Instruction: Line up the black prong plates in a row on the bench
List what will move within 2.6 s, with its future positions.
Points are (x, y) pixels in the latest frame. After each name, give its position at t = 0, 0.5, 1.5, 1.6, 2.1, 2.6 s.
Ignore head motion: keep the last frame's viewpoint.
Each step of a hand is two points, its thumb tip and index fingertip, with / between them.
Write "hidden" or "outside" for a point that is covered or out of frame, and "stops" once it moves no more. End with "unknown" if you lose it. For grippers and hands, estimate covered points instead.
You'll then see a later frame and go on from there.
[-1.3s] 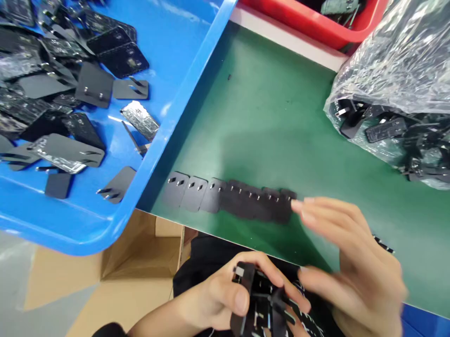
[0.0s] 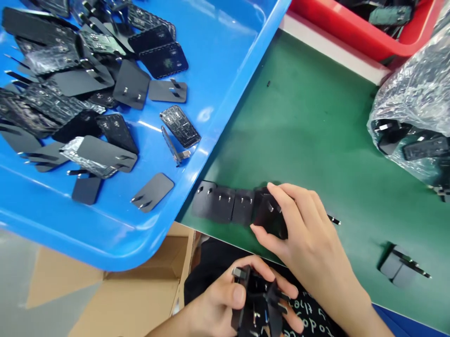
bunch of black prong plates: (257, 303) (209, 311) (182, 288) (185, 286) (184, 285) (192, 277)
black prong plate: (280, 221) (250, 228) hidden hidden hidden hidden
black prong plate: (267, 213) (239, 220) (210, 193) (215, 190) (245, 209) (253, 251)
black prong plate: (243, 207) (233, 207) hidden hidden hidden hidden
left hand: (244, 300)/(269, 279) (190, 292)/(214, 272) (165, 266)/(180, 250) (168, 264)/(183, 248) (168, 266)/(192, 227) (192, 248)/(212, 211)
right hand: (259, 218)/(267, 187) (240, 228)/(239, 208) (209, 201)/(197, 175) (218, 199)/(205, 177) (236, 235)/(234, 210) (256, 252)/(251, 253)

